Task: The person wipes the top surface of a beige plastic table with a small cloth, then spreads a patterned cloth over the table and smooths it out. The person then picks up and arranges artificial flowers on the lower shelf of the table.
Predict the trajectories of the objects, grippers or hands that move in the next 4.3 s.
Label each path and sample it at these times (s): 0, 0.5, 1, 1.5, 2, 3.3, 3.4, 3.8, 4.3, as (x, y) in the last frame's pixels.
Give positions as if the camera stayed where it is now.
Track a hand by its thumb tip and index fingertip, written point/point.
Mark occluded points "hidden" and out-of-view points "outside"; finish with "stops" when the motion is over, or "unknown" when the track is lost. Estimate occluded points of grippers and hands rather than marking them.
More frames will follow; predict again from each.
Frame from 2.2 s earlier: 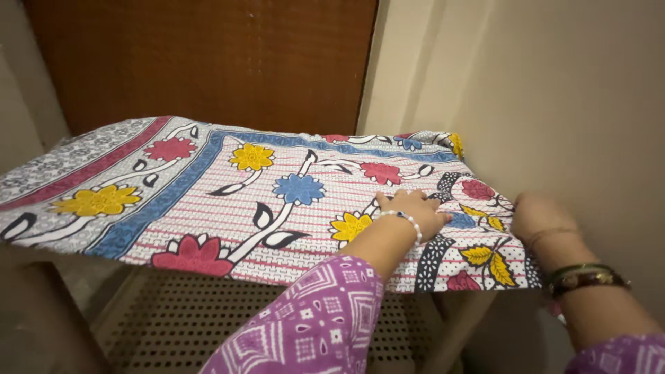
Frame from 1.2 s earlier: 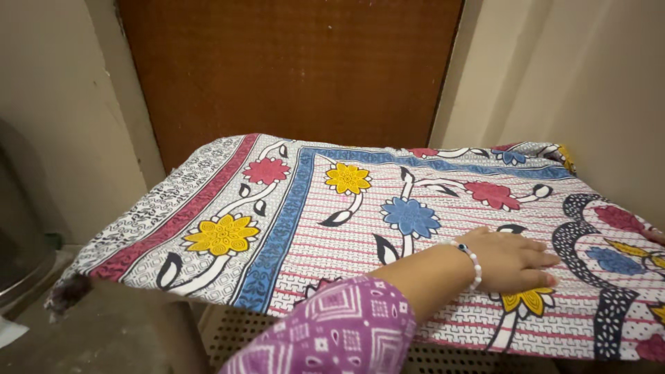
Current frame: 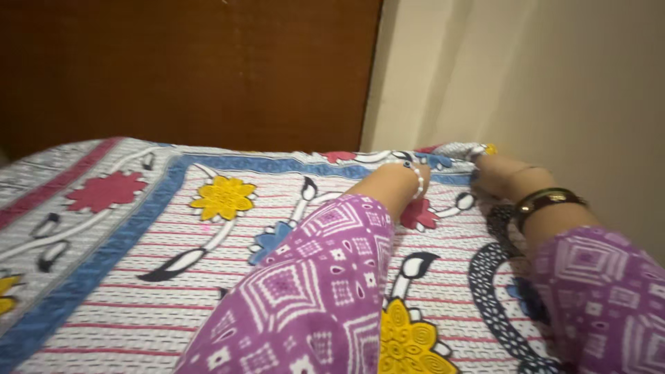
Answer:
floral patterned cloth: (268, 249) (271, 259) (270, 261) (270, 261) (273, 258) (276, 258) (277, 257) (282, 259) (282, 259)
left hand: (414, 213)/(415, 204) (420, 171)/(420, 173) (423, 197)/(419, 179) (424, 193)/(399, 181) (410, 190)/(389, 180) (382, 182)/(365, 167) (382, 181)/(364, 166) stops
right hand: (479, 189)/(480, 187) (500, 197)/(474, 195) (500, 199)/(489, 199) (462, 195)/(458, 191) (474, 189)/(480, 181) (486, 188)/(488, 176) (486, 189)/(492, 179) (475, 161)/(478, 157) (478, 163)/(481, 163)

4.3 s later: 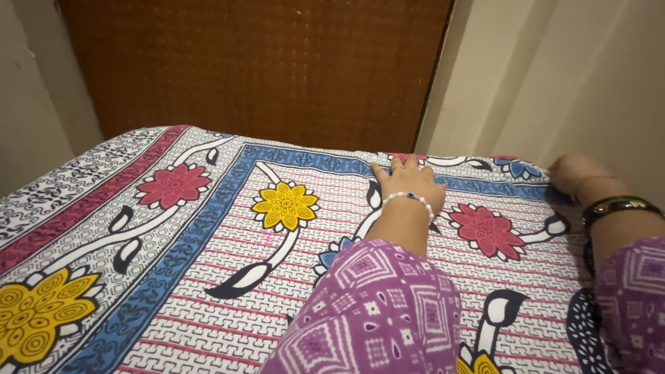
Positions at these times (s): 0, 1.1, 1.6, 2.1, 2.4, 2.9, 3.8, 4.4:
floral patterned cloth: (327, 262) (325, 268) (327, 269) (324, 266) (318, 269) (320, 267) (320, 258) (343, 245)
left hand: (440, 183)/(424, 168) (441, 190)/(428, 172) (441, 186)/(431, 172) (455, 189)/(439, 174) (458, 193)/(443, 180) (455, 193)/(440, 178) (512, 229)/(462, 212) (559, 259)/(506, 225)
right hand: (547, 171)/(550, 171) (526, 164)/(520, 157) (504, 156)/(506, 158) (560, 175)/(567, 186) (558, 181)/(574, 182) (544, 174)/(550, 171) (627, 243)/(623, 234) outside

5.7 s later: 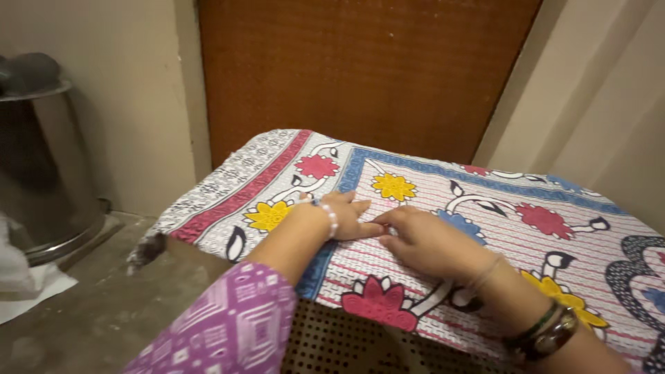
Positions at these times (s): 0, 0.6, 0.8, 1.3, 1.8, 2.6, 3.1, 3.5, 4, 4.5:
floral patterned cloth: (434, 233) (437, 236) (430, 238) (425, 239) (429, 235) (444, 236) (438, 234) (437, 233) (430, 228) (432, 217)
left hand: (389, 234)/(369, 200) (263, 225)/(260, 203) (226, 270)/(251, 220) (206, 261)/(238, 223) (252, 266)/(270, 237) (492, 313)/(457, 262) (617, 349)/(573, 295) outside/(639, 307) outside outside
right hand: (387, 239)/(382, 228) (288, 288)/(272, 233) (297, 266)/(272, 240) (278, 286)/(260, 254) (331, 282)/(308, 249) (500, 286)/(480, 250) (652, 323)/(618, 293) (661, 308)/(662, 294) outside outside

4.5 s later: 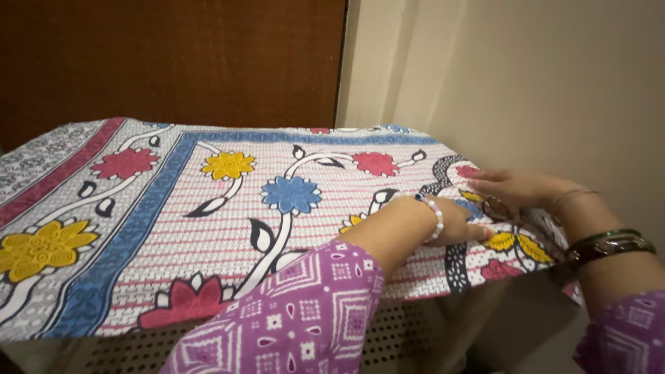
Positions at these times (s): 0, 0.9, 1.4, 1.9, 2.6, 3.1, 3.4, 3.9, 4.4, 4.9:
floral patterned cloth: (279, 199) (269, 213) (269, 216) (272, 215) (274, 218) (279, 220) (284, 217) (291, 216) (299, 216) (311, 219)
left hand: (495, 237)/(466, 216) (428, 214)/(411, 199) (422, 195)/(409, 176) (393, 180)/(373, 164) (366, 176)/(350, 163) (341, 167)/(325, 154) (325, 164)/(305, 150) (308, 159)/(290, 144) (290, 162)/(268, 147) unknown
right hand: (474, 185)/(476, 181) (428, 181)/(424, 175) (425, 180)/(436, 170) (409, 186)/(410, 168) (391, 144)/(389, 143) (347, 165)/(351, 160) (334, 165)/(329, 155) (315, 164)/(307, 160) (311, 168)/(301, 153) (247, 160)/(251, 150)

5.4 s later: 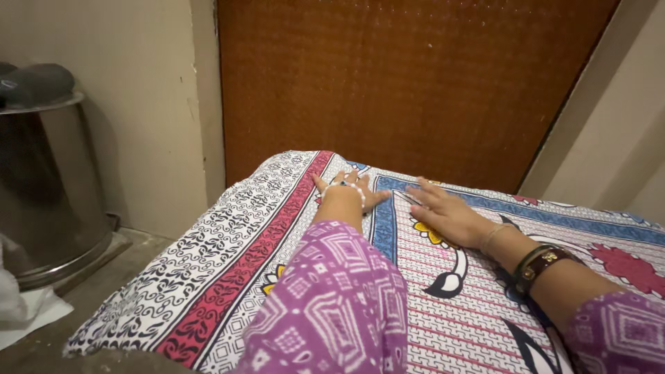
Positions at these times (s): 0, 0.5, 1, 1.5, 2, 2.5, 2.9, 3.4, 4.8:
floral patterned cloth: (490, 270) (489, 261) (483, 258) (485, 271) (493, 279) (510, 287) (530, 311) (525, 304) (546, 329)
left hand: (388, 191)/(367, 175) (359, 190)/(336, 178) (340, 212)/(301, 185) (289, 226)/(263, 195) (279, 209)/(262, 198) (293, 225)/(272, 201) (381, 303)/(365, 289) outside/(533, 357) (569, 372)/(540, 373)
right hand: (413, 210)/(409, 188) (391, 215)/(387, 197) (369, 227)/(365, 206) (337, 238)/(339, 216) (374, 284)/(376, 259) (383, 301)/(384, 269) (402, 333)/(396, 312) (583, 368)/(563, 346) (593, 370)/(573, 361)

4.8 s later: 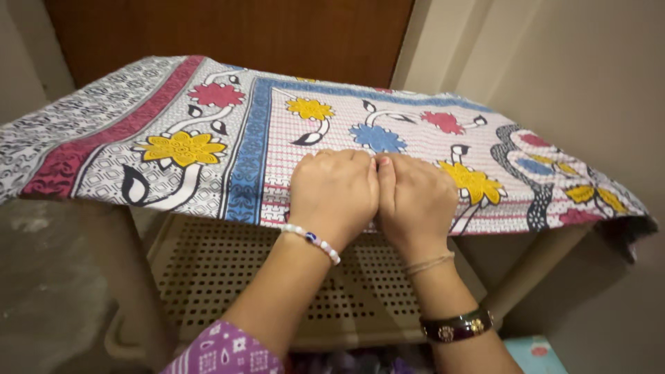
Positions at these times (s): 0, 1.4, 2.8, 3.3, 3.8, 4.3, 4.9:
left hand: (371, 166)/(359, 176) (499, 227)/(486, 189) (463, 166)/(457, 158) (467, 192)/(463, 187) (471, 197)/(472, 192) (516, 181)/(512, 181) (471, 198)/(471, 196)
right hand: (383, 159)/(381, 165) (607, 187)/(575, 184) (643, 182)/(641, 176) (621, 213)/(614, 190) (623, 223)/(628, 198) (620, 201)/(620, 193) (535, 209)/(525, 191)

